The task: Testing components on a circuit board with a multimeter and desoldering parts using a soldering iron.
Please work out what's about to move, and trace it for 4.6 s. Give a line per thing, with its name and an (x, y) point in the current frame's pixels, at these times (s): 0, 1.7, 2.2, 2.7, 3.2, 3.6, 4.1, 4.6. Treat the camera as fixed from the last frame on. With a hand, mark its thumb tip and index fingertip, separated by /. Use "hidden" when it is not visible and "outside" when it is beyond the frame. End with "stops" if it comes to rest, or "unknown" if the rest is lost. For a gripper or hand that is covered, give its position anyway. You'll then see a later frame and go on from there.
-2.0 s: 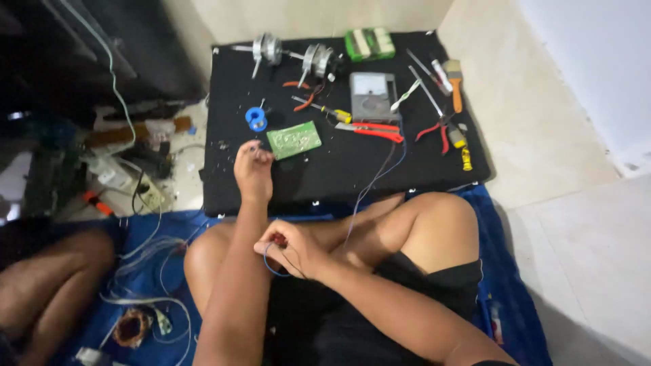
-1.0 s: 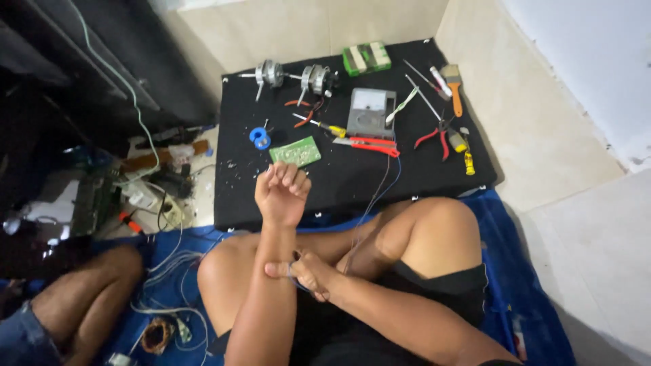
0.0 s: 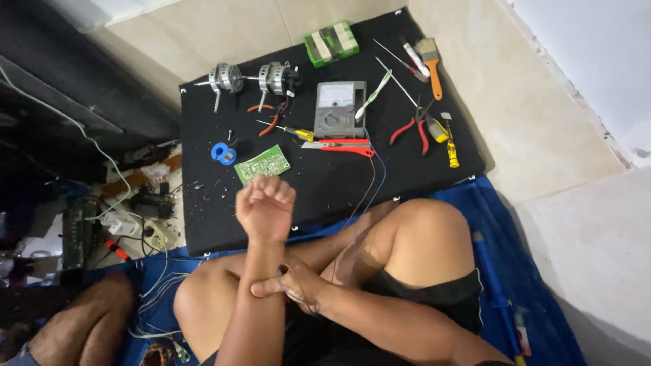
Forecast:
red multimeter probe: (284, 269) (283, 268) (288, 226) (293, 184) (228, 173) (227, 174) (220, 170) (236, 178)
black multimeter probe: (282, 267) (286, 271) (292, 236) (297, 205) (302, 176) (306, 163) (317, 152) (314, 164)
left hand: (251, 185)/(256, 190) (260, 357)/outside (178, 343)/(191, 323) (290, 191)/(295, 185) (240, 165)/(246, 157) (234, 166)/(237, 157) (227, 161)/(233, 150) (245, 175)/(247, 169)
right hand: (257, 291)/(254, 273) (267, 290)/(263, 275) (270, 244)/(262, 248) (287, 185)/(278, 167) (300, 165)/(296, 178) (296, 158)/(296, 153) (306, 153)/(311, 144) (304, 167)/(305, 158)

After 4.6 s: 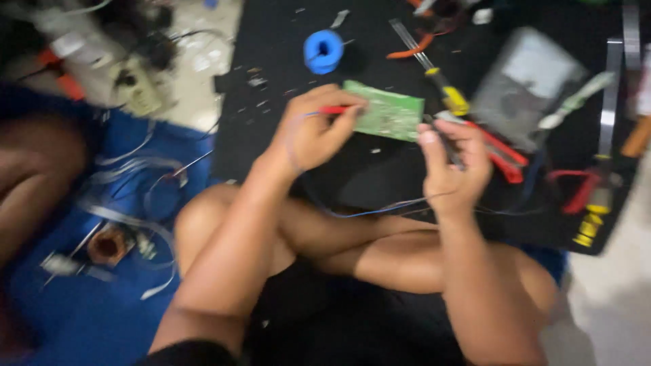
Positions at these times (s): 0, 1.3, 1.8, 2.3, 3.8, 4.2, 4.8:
red multimeter probe: (336, 110) (323, 96) (349, 118) (353, 130) stops
black multimeter probe: (448, 145) (432, 157) (422, 157) (413, 160) stops
left hand: (352, 114)/(360, 107) (347, 98)/(347, 83) (364, 123)/(366, 114) (369, 137)/(368, 132) stops
right hand: (427, 138)/(440, 127) (411, 139)/(418, 133) (406, 146)/(405, 142) (394, 149)/(394, 145) stops

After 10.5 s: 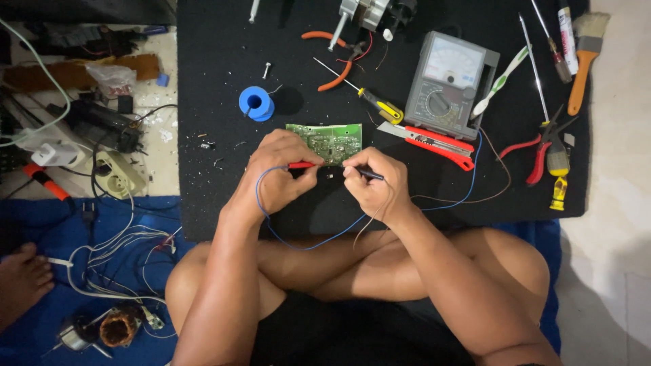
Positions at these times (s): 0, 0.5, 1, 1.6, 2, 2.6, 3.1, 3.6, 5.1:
black multimeter probe: (368, 174) (368, 174) (369, 175) (370, 175) (371, 175) (372, 176) (373, 172) (392, 166) (379, 169)
left hand: (317, 167)/(320, 164) (320, 168)/(321, 166) (320, 168)/(320, 166) (323, 166)/(322, 165) (322, 167)/(321, 167) (321, 165)/(321, 166) (325, 162)/(324, 163) (325, 162)/(324, 159) (326, 155)/(331, 154)
right hand: (347, 167)/(347, 166) (346, 168)/(346, 167) (347, 167)/(347, 167) (348, 167)/(348, 167) (349, 168)/(348, 167) (348, 169)/(348, 167) (351, 166)/(352, 165) (371, 154)/(367, 151) (356, 158)/(354, 156)

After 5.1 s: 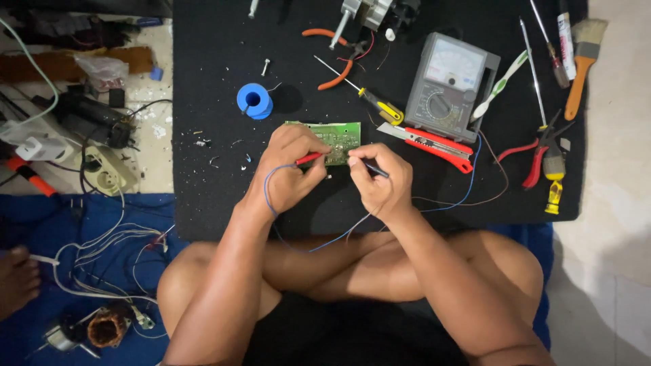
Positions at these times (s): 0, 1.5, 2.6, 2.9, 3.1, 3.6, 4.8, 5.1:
green circuit board: (328, 141) (334, 142) (339, 139) (338, 138) (338, 138) (339, 135) (310, 113) (310, 113)
red multimeter probe: (309, 158) (270, 136) (266, 140) (265, 137) (265, 137) (265, 137) (363, 163) (403, 125)
black multimeter probe: (374, 169) (409, 165) (413, 155) (411, 155) (410, 155) (407, 152) (400, 165) (431, 141)
left hand: (321, 153)/(327, 153) (288, 145)/(285, 132) (283, 150)/(282, 138) (281, 147)/(281, 134) (281, 146)/(282, 133) (281, 146)/(282, 133) (278, 161)/(278, 147) (101, 66)/(95, 53)
right hand: (351, 157)/(350, 155) (371, 166)/(391, 148) (379, 158)/(397, 140) (378, 158)/(395, 140) (376, 157)/(391, 140) (374, 153)/(388, 137) (372, 156)/(371, 150) (410, 133)/(415, 128)

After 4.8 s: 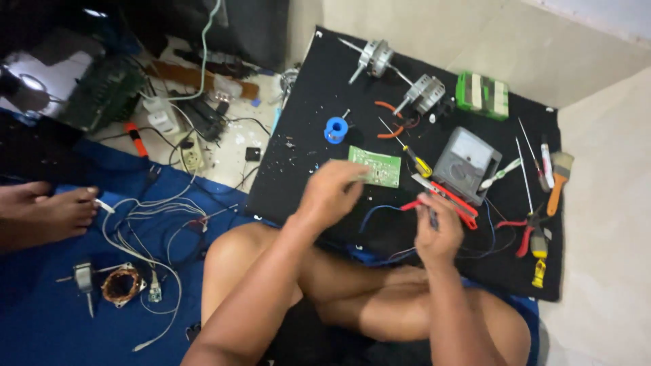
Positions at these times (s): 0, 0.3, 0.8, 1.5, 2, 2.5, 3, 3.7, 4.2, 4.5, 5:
red multimeter probe: (411, 205) (442, 189) (441, 179) (439, 189) (425, 197) stops
black multimeter probe: (433, 219) (456, 210) (460, 201) (453, 207) (439, 225) (421, 248) (421, 248) (421, 248) hidden hidden hidden
light blue soldering iron: (278, 117) (278, 117) (282, 99) (255, 85) (315, 156) (412, 235) (407, 227) (467, 244) (435, 229) (410, 231) (439, 226)
left hand: (357, 182)/(365, 171) (266, 92)/(268, 84) (276, 111)/(271, 111) (257, 112)/(251, 105) (307, 188)/(314, 174) (378, 253)/(378, 241) (247, 210)/(255, 206) (320, 285)/(331, 284) (330, 276)/(338, 271) (321, 266)/(328, 265) (314, 284)/(340, 268)
right hand: (418, 203)/(420, 197) (445, 197)/(450, 194) (447, 190)/(454, 184) (444, 199)/(450, 192) (455, 219)/(456, 208) (387, 264)/(387, 249) (365, 226)/(382, 224) (455, 267)/(450, 244) (439, 242)/(447, 235) (389, 225)/(394, 212) (455, 233)/(448, 227)

